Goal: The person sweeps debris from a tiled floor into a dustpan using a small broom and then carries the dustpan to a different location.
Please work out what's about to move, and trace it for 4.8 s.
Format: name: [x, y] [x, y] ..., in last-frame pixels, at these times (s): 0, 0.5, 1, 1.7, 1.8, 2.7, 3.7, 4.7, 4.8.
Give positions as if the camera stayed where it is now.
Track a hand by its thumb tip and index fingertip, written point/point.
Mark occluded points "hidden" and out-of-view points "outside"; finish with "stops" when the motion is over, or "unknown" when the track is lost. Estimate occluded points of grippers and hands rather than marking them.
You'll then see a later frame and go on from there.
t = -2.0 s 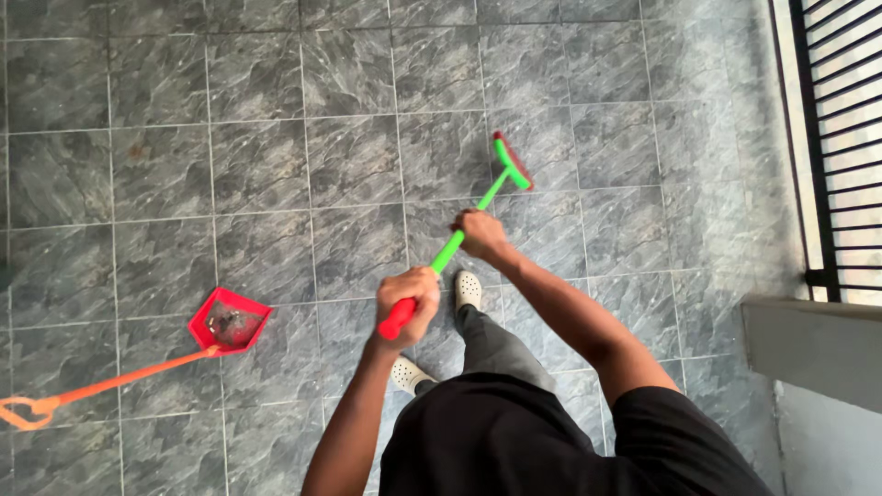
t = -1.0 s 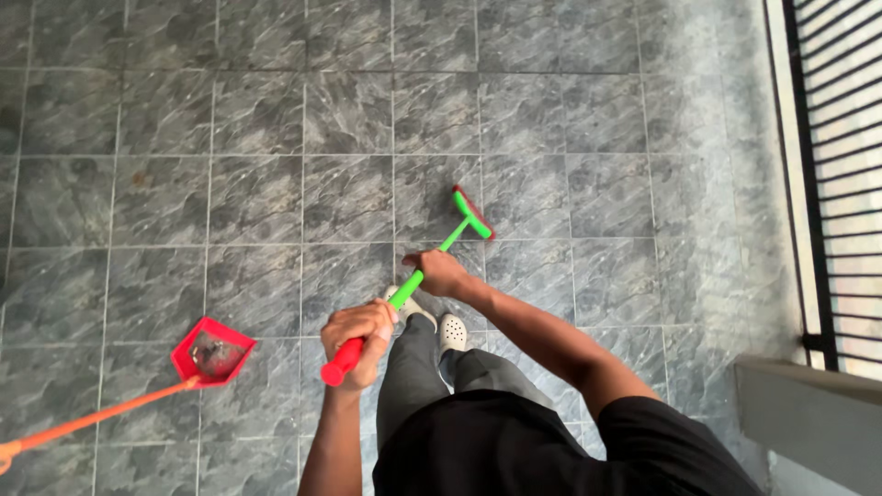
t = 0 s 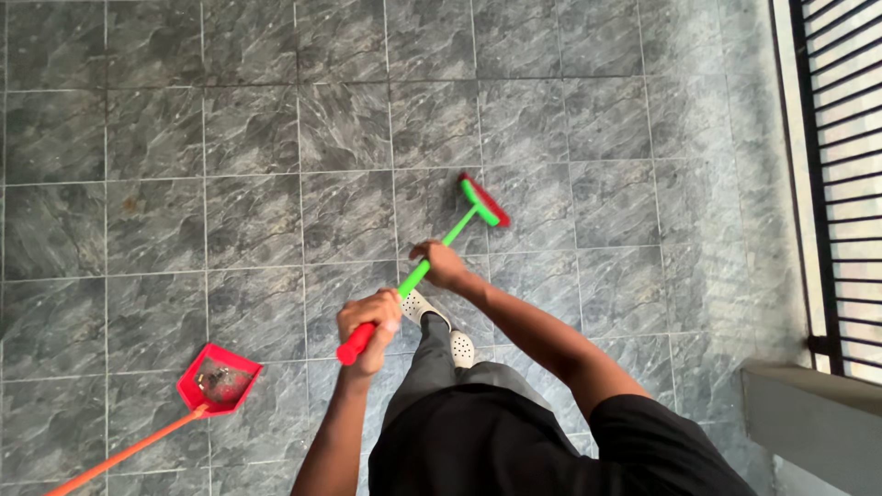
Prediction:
green broom with red bristles: [436, 255] [471, 227] [506, 215] [454, 228] [479, 220] [473, 228] [501, 230] [568, 170] [577, 166]
left hand: [394, 321]/[382, 332] [420, 292]/[416, 295] [476, 278]/[462, 284] [419, 292]/[407, 311] [448, 281]/[433, 296] [486, 294]/[464, 312] [460, 282]/[445, 295] [561, 240]/[556, 250] [577, 238]/[571, 243]
right hand: [421, 268]/[411, 258] [454, 240]/[446, 230] [478, 230]/[476, 225] [440, 242]/[431, 229] [464, 235]/[457, 223] [455, 245]/[444, 237] [477, 235]/[476, 233] [547, 185]/[547, 183] [554, 180]/[554, 176]

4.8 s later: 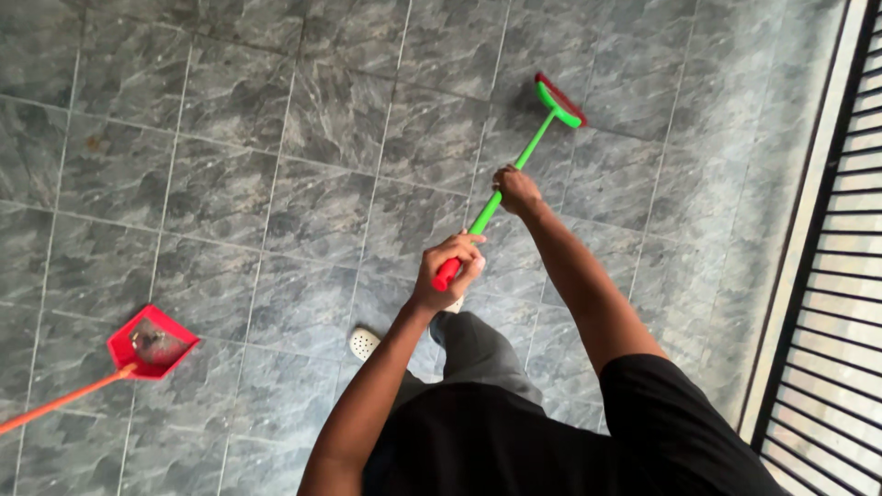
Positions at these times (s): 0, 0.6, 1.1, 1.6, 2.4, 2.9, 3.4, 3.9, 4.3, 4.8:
green broom with red bristles: [509, 180] [407, 238] [398, 229] [454, 255] [264, 334] [328, 316] [405, 295] [312, 330] [313, 321] [367, 309]
left hand: [479, 261]/[472, 266] [374, 329]/[362, 344] [339, 341]/[328, 360] [414, 337]/[416, 331] [164, 465]/[155, 487] [254, 458]/[240, 476] [354, 399]/[339, 411] [232, 440]/[220, 462] [226, 433]/[226, 448] [345, 385]/[339, 385]
right hand: [493, 188]/[494, 183] [400, 239]/[402, 237] [411, 227]/[398, 212] [442, 240]/[449, 232] [289, 316]/[287, 311] [353, 296]/[344, 283] [412, 281]/[408, 274] [326, 322]/[332, 315] [317, 309]/[328, 303] [369, 300]/[373, 293]

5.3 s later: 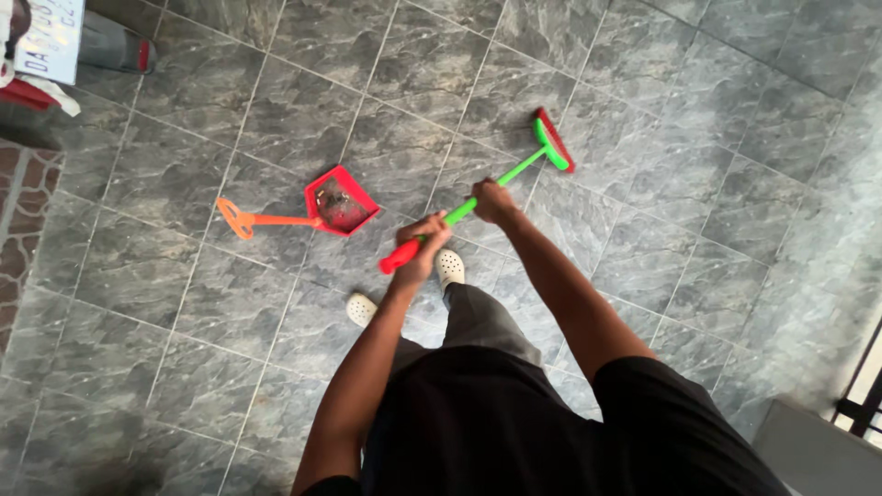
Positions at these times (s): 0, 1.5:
green broom with red bristles: [487, 196] [463, 200]
left hand: [446, 229]/[440, 241] [400, 232]/[408, 226]
right hand: [464, 195]/[470, 194] [442, 206]/[436, 204]

